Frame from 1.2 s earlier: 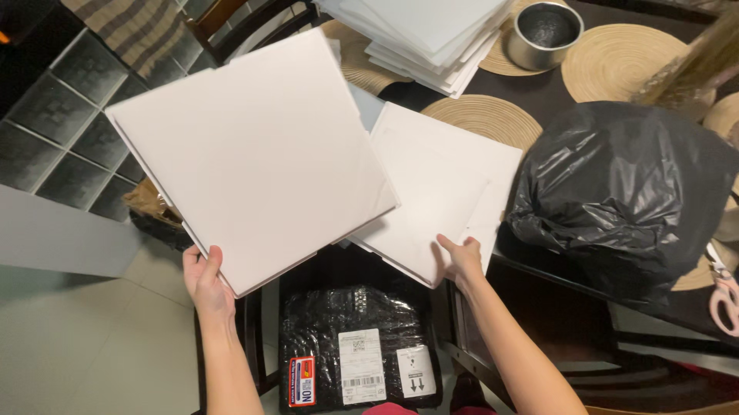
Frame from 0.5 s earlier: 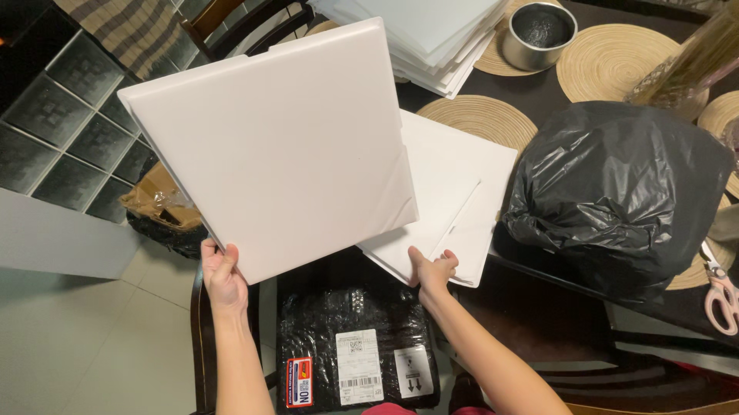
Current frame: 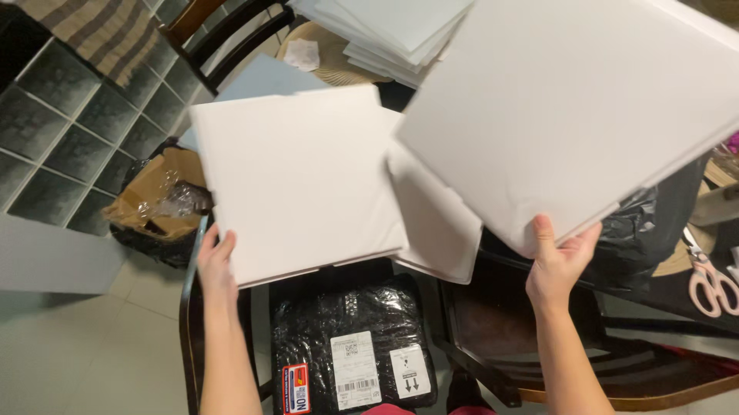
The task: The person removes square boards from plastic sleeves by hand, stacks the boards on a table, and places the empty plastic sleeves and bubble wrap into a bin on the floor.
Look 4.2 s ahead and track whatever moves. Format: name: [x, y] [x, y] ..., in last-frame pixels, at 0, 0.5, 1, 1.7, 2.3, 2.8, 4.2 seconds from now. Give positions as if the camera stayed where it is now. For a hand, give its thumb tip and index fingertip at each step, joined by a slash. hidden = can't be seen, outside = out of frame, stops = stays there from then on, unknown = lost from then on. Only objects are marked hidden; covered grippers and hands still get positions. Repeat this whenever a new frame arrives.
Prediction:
stack of white square boards: [300, 184] [393, 175] [399, 198] [345, 352] outside outside outside
white square board: [566, 110] [412, 174] [416, 186] [342, 309] outside [588, 385] [661, 376]
white square board: [433, 207] [433, 207] [480, 190] hidden hidden hidden hidden
black plastic bag: [629, 231] [629, 231] [629, 231] [629, 231] [629, 231] [629, 231] outside
dark wooden chair with red ribbon: [589, 352] [589, 352] [589, 352] [607, 358] outside outside outside
left hand: [231, 229]/[225, 218] [340, 174]/[325, 170] [359, 215]/[343, 190] outside/[279, 385] outside [543, 403]/[521, 371] [662, 248]/[689, 230]
right hand: [538, 216]/[568, 204] [445, 226]/[478, 217] [458, 242]/[478, 227] [499, 393]/[504, 375] outside outside [686, 277]/[649, 266]

